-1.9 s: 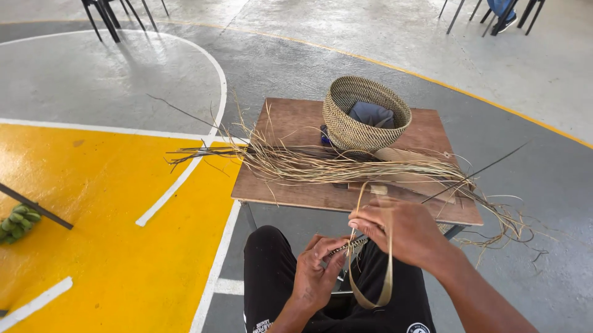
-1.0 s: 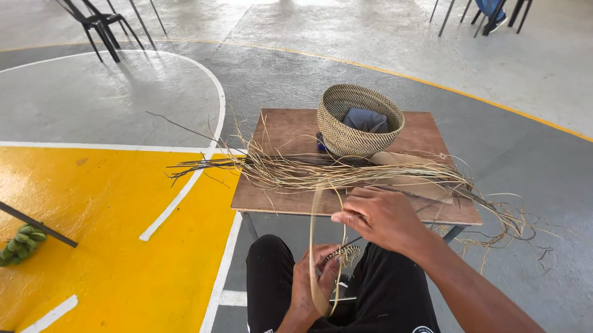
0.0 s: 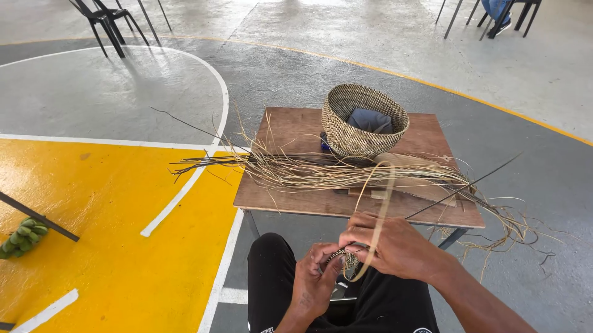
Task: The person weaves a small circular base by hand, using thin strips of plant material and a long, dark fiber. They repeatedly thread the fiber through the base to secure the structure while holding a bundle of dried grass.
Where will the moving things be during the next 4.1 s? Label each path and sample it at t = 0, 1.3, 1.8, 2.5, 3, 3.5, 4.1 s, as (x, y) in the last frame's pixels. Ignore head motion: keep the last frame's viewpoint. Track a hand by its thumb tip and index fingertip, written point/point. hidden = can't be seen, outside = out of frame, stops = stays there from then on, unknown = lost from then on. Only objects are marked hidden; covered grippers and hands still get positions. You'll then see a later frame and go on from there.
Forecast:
small round woven base: (345, 259) (354, 267) (349, 260) (349, 263) (348, 264) (348, 265) (349, 279)
thin pale weaving strip: (385, 199) (276, 248) (396, 274) (377, 289) (356, 226) (329, 198) (336, 213)
long dark fiber: (454, 193) (371, 251) (468, 213) (490, 224) (471, 211) (455, 200) (438, 211)
left hand: (342, 259)/(345, 248) (350, 270)/(348, 258) (345, 265)/(348, 249) (345, 268)/(351, 255) (336, 262)/(341, 251) (339, 259)/(342, 255) (338, 277)/(343, 265)
right hand: (348, 253)/(346, 242) (350, 206)/(370, 220) (359, 243)/(357, 236) (362, 249)/(357, 245) (399, 192)/(400, 182) (372, 248)/(368, 235) (369, 254)/(366, 245)

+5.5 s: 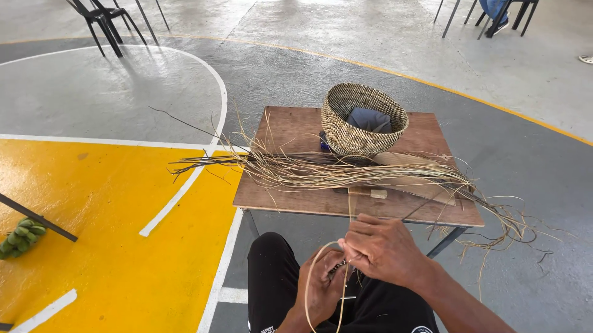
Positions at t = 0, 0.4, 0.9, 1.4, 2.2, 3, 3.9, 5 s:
small round woven base: (340, 266) (348, 256) (354, 263) (349, 262) (342, 252) (336, 251) (348, 257) (351, 252)
thin pale weaving strip: (309, 282) (364, 285) (369, 219) (406, 268) (337, 196) (339, 202) (350, 259) (314, 213)
long dark fiber: (426, 203) (439, 220) (425, 216) (445, 220) (401, 193) (410, 190) (439, 235) (458, 216)
blue-handled tool: hidden hidden (409, 163) (404, 192) (394, 249) (377, 265) hidden hidden
left hand: (352, 265)/(350, 258) (351, 260)/(352, 248) (356, 265)/(358, 255) (352, 261)/(352, 251) (345, 248)/(344, 243) (345, 253)/(345, 246) (349, 260)/(351, 248) (356, 256)/(358, 249)
right hand: (342, 244)/(361, 249) (349, 236)/(355, 236) (398, 154)/(409, 164) (355, 221)/(350, 218) (368, 241)/(369, 228) (351, 252)/(356, 239) (350, 237)/(349, 235) (352, 222)/(357, 222)

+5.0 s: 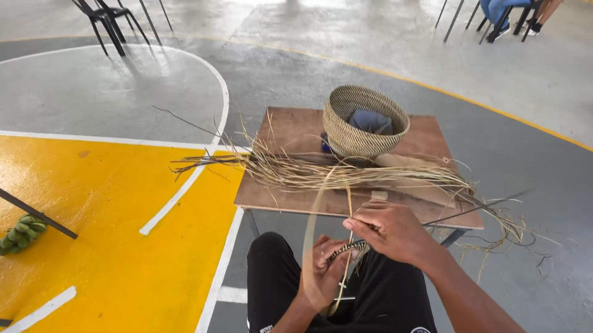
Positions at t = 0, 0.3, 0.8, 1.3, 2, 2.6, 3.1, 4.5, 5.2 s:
small round woven base: (349, 252) (348, 255) (344, 261) (347, 265) (346, 260) (348, 264) (346, 259) (336, 254) (342, 259)
thin pale weaving strip: (313, 213) (266, 280) (363, 292) (459, 277) (448, 277) (388, 286) (348, 222) (354, 206) (353, 271)
long dark fiber: (454, 216) (444, 217) (453, 225) (477, 244) (474, 233) (456, 223) (400, 220) (415, 205) (438, 213)
blue-handled tool: hidden hidden hidden hidden hidden hidden (413, 237) (370, 259) hidden
left hand: (353, 256)/(356, 248) (349, 259)/(350, 248) (349, 258)/(351, 248) (346, 265)/(349, 252) (342, 264)/(346, 252) (346, 266)/(348, 255) (341, 253)/(338, 245) (340, 252)/(340, 242) (337, 260)/(338, 251)
right hand: (351, 221)/(355, 221) (350, 217)/(367, 226) (351, 248)/(361, 250) (361, 252)/(356, 251) (359, 247)/(357, 243) (357, 222)/(360, 220) (447, 198)/(436, 183) (349, 246)/(349, 235) (359, 250)/(358, 242)

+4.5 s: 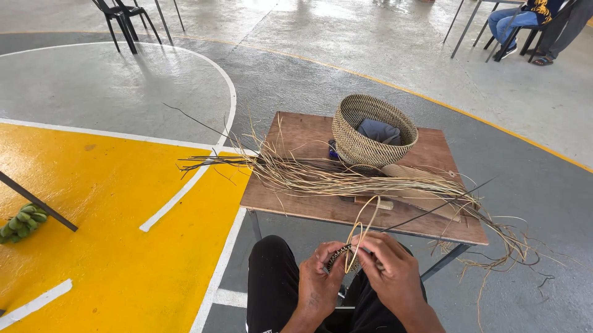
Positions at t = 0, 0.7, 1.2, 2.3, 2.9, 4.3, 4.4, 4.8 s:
small round woven base: (343, 257) (349, 263) (349, 269) (354, 272) (356, 272) (350, 272) (350, 275) (353, 266)
thin pale weaving strip: (363, 211) (359, 276) (364, 274) (336, 212) (306, 236) (396, 306) (390, 289) (351, 226)
long dark fiber: (426, 213) (449, 223) (443, 248) (455, 229) (451, 231) (448, 252) (463, 229) (445, 209)
blue-handled tool: (378, 265) hidden hidden (400, 206) hidden hidden hidden (407, 273)
left hand: (347, 256)/(348, 246) (343, 264)/(345, 255) (347, 270)/(350, 258) (347, 269)/(348, 259) (346, 270)/(348, 260) (345, 272)/(348, 261) (347, 275)/(351, 265) (345, 259)/(345, 247)
right hand: (356, 251)/(357, 240) (367, 255)/(366, 247) (357, 247)/(360, 250) (376, 201)/(378, 211) (369, 208)/(389, 222) (363, 243)/(364, 248) (387, 209)/(385, 213) (419, 234)/(409, 220)

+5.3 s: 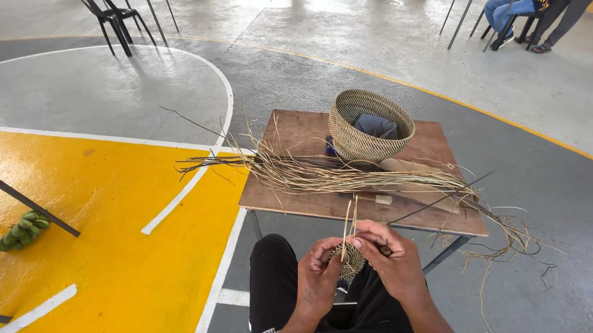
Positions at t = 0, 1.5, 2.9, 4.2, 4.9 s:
small round woven base: (347, 260) (344, 264) (351, 261) (348, 274) (345, 278)
thin pale weaving strip: (349, 213) (356, 294) (362, 301) (361, 259) (339, 243)
long dark fiber: (426, 207) (434, 219) (449, 193) (454, 208) (357, 263)
blue-handled tool: (385, 251) hidden (385, 292) (395, 271) (392, 253)
left hand: (343, 253)/(344, 243) (342, 266)/(346, 253) (346, 273)/(344, 261) (342, 280)/(343, 270) (341, 274)/(344, 268)
right hand: (359, 242)/(358, 227) (360, 241)/(359, 237) (382, 252)/(373, 241) (405, 240)/(398, 231) (364, 265)/(364, 259)

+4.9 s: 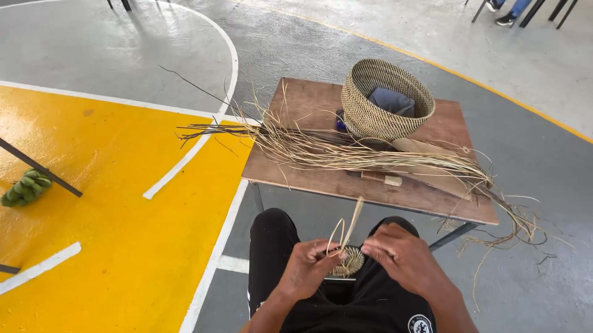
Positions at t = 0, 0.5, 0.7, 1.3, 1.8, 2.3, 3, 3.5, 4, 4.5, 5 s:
small round woven base: (346, 262) (361, 265) (358, 266) (359, 257) (358, 256) (354, 261) (352, 256) (354, 259) (351, 252) stops
thin pale weaving strip: (341, 227) (367, 237) (346, 216) (348, 209) (308, 218) (374, 215) (389, 266) (374, 213) (346, 203) (349, 206) (352, 209)
long dark fiber: (359, 248) (421, 248) (451, 248) (461, 235) (450, 213) (505, 251) (480, 246) (455, 222) (432, 199) (434, 206) (428, 204)
blue-handled tool: (396, 238) (395, 225) hidden hidden hidden hidden hidden (442, 206) (397, 245) (387, 247) hidden
left hand: (342, 258)/(346, 252) (357, 266)/(359, 258) (353, 266)/(357, 257) (357, 260)/(357, 250) (354, 262)/(354, 252) (353, 260)/(353, 249) (348, 260)/(350, 250) (349, 255)/(349, 247) (350, 244)/(350, 237) (352, 246)/(353, 241) (351, 247)/(352, 242)
right hand: (366, 250)/(366, 244) (373, 215)/(373, 219) (369, 221)/(366, 224) (357, 226)/(371, 232) (364, 208)/(384, 221) (366, 244)/(361, 236) (362, 241)/(361, 239) (449, 161)/(439, 162) (371, 233)/(370, 227) (364, 236)/(362, 228) (356, 245)/(358, 236)

